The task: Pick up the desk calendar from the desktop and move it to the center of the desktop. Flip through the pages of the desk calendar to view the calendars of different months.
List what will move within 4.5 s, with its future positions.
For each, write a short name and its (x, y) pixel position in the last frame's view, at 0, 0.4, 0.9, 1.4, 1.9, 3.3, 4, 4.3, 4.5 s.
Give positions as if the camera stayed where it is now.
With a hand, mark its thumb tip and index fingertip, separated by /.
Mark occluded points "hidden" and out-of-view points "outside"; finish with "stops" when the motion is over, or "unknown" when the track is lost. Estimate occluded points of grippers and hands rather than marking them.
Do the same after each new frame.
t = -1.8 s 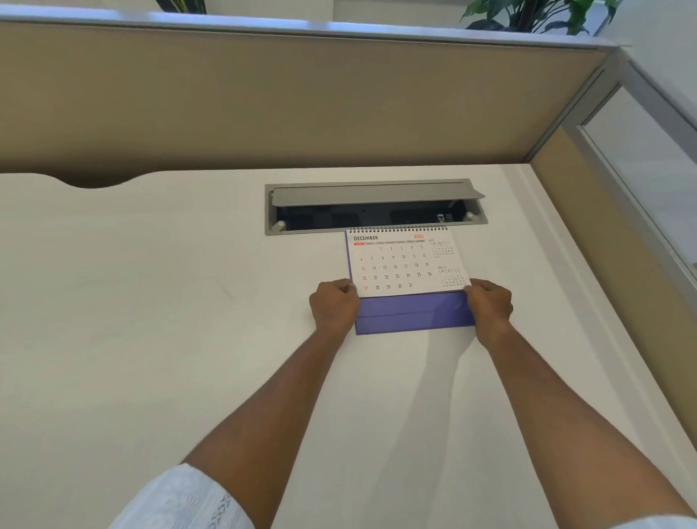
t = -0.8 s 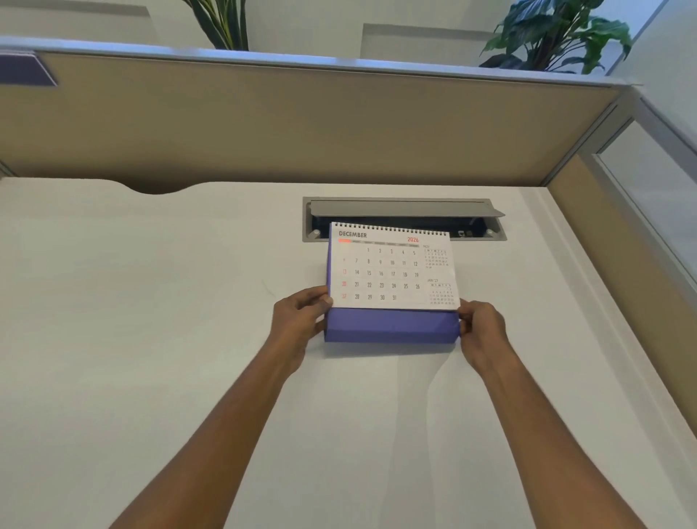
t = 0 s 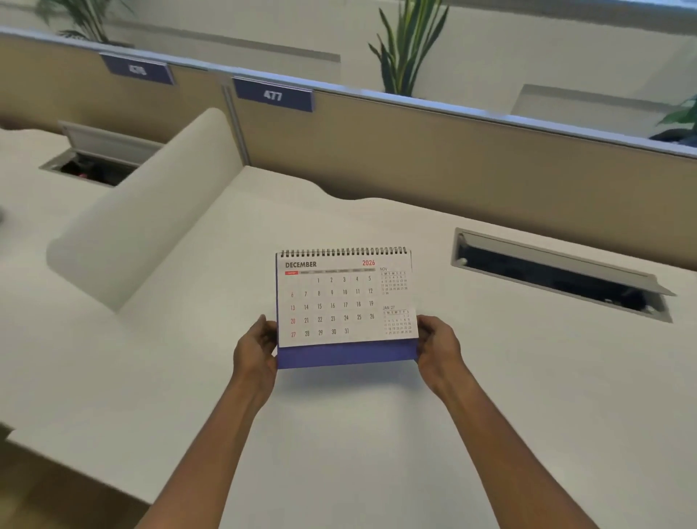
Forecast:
spiral-bound desk calendar with purple base: (346, 308) (321, 319) (327, 332) (327, 327) (327, 325) (324, 329) (324, 333) (324, 339) (323, 341)
left hand: (264, 318)/(275, 330) (253, 338)/(264, 339) (263, 338)/(276, 337) (259, 328)/(282, 332) (256, 334)/(272, 341) (267, 365)/(259, 374) (269, 377)/(260, 380) (259, 383)/(249, 370) (241, 367)/(243, 354)
right hand: (417, 323)/(403, 321) (386, 320)/(370, 324) (384, 328)/(367, 328) (380, 330)/(364, 328) (381, 334)/(365, 327) (374, 354)/(383, 355) (388, 365)/(388, 359) (395, 361)/(394, 356) (405, 357)/(402, 353)

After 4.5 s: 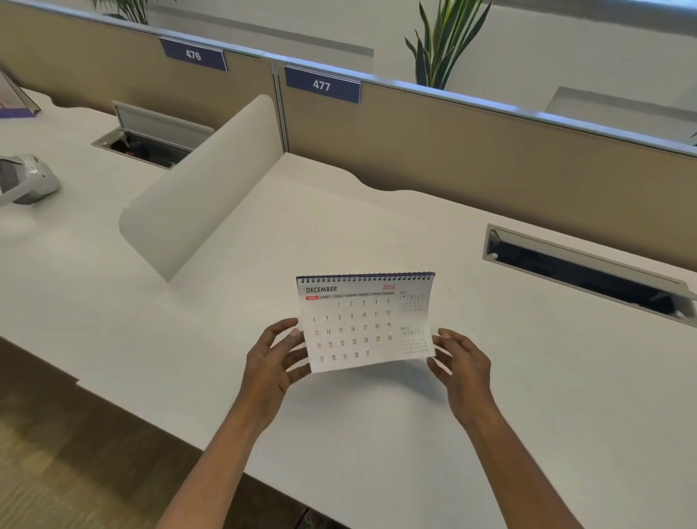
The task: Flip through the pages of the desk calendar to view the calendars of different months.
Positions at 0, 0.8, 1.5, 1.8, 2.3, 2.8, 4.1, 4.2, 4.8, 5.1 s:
left hand: (296, 333)/(297, 322) (296, 287)/(293, 276) (300, 268)/(294, 262) (294, 267)/(294, 273) (294, 332)/(292, 324) (305, 341)/(300, 327) (309, 354)/(302, 342) (306, 354)/(302, 342) (291, 339)/(292, 320) (288, 329)/(292, 310)
right hand: (443, 337)/(440, 334) (444, 275)/(441, 268) (430, 258)/(431, 249) (435, 261)/(426, 270) (427, 328)/(424, 326) (420, 338)/(421, 332) (425, 340)/(429, 336) (426, 339)/(429, 335) (444, 329)/(434, 326) (440, 313)/(437, 305)

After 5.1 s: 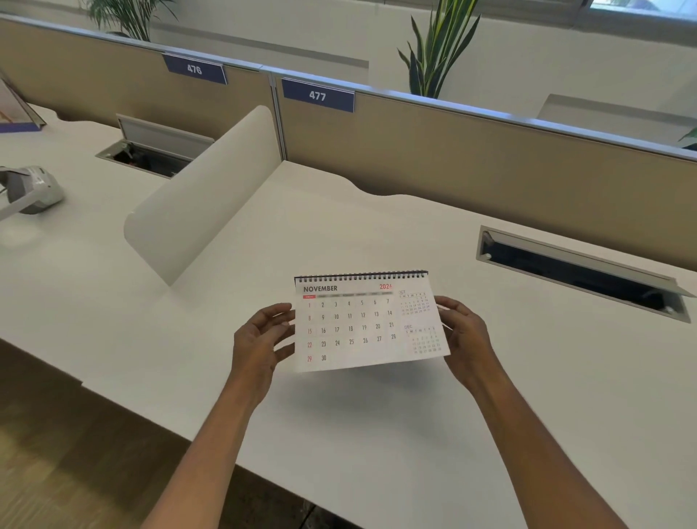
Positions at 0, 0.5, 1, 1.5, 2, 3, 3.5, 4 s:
spiral-bound desk calendar with purple base: (365, 317) (359, 307) (360, 302) (358, 301) (357, 305) stops
left hand: (287, 327)/(290, 308) (295, 287)/(293, 277) (297, 273)/(295, 268) (293, 275)/(294, 276) (295, 275)/(295, 275) (289, 320)/(292, 318) (306, 334)/(301, 324) (314, 342)/(304, 341)
right hand: (433, 309)/(430, 301) (436, 282)/(431, 269) (427, 265)/(423, 265) (427, 267)/(421, 266) (428, 271)/(423, 271) (426, 317)/(425, 317) (414, 329)/(416, 325) (412, 334)/(417, 332)

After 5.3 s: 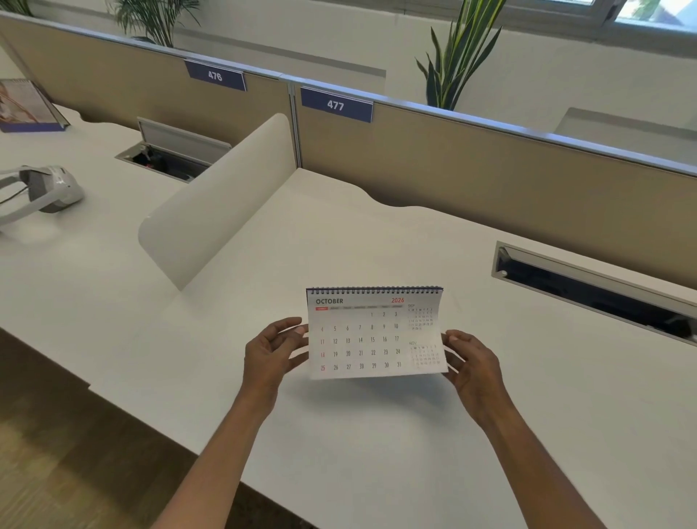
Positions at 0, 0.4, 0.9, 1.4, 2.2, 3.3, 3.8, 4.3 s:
spiral-bound desk calendar with purple base: (375, 329) (378, 329) (374, 320) (371, 311) (370, 319) (371, 320) stops
left hand: (300, 331)/(299, 321) (302, 319)/(300, 302) (308, 304)/(307, 290) (310, 285)/(310, 282) (310, 281)/(309, 293) (313, 345)/(311, 341) (318, 354)/(309, 352) (316, 357)/(311, 357)
right hand: (450, 339)/(445, 334) (446, 322)/(449, 310) (442, 308)/(443, 288) (444, 283)/(439, 283) (442, 281)/(434, 293) (426, 351)/(427, 347) (427, 357)/(429, 354) (432, 354)/(433, 353)

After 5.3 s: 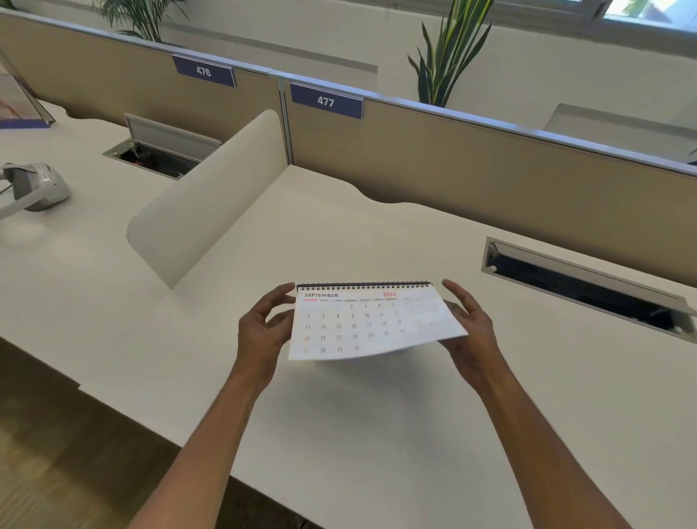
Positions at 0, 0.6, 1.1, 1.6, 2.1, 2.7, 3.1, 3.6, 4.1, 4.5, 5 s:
left hand: (300, 314)/(294, 289) (301, 286)/(301, 280) (301, 281)/(301, 282) (294, 284)/(300, 298) (303, 343)/(304, 334) (315, 355)/(305, 350) (306, 359)/(304, 352) (304, 360)/(301, 352) (284, 329)/(289, 313) (299, 310)/(298, 290) (298, 281)/(303, 277)
right hand: (436, 308)/(441, 284) (433, 281)/(428, 281) (431, 281)/(425, 280) (436, 283)/(422, 296) (416, 346)/(416, 338) (417, 351)/(420, 348) (422, 350)/(425, 345) (431, 354)/(432, 348) (447, 327)/(442, 319) (439, 312)/(439, 293) (431, 278)/(427, 278)

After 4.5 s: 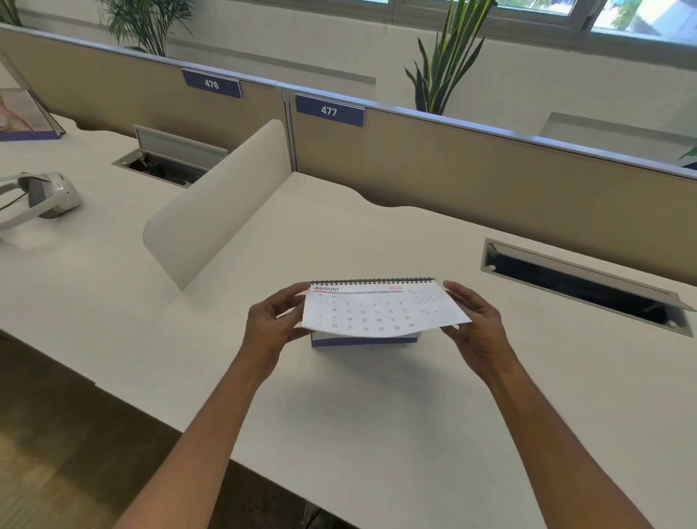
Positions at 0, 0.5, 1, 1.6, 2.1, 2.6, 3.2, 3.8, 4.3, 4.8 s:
left hand: (310, 303)/(309, 285) (308, 277)/(313, 273) (310, 270)/(308, 272) (311, 270)/(308, 286) (302, 320)/(304, 321) (315, 342)/(314, 334) (321, 352)/(313, 349) (304, 336)/(309, 330) (308, 320)/(305, 297) (309, 277)/(312, 269)
right hand: (442, 305)/(441, 286) (434, 273)/(430, 273) (433, 267)/(430, 272) (434, 271)/(425, 286) (429, 320)/(424, 323) (420, 345)/(421, 340) (423, 345)/(425, 344) (445, 328)/(443, 325) (444, 309)/(446, 291) (441, 279)/(436, 276)

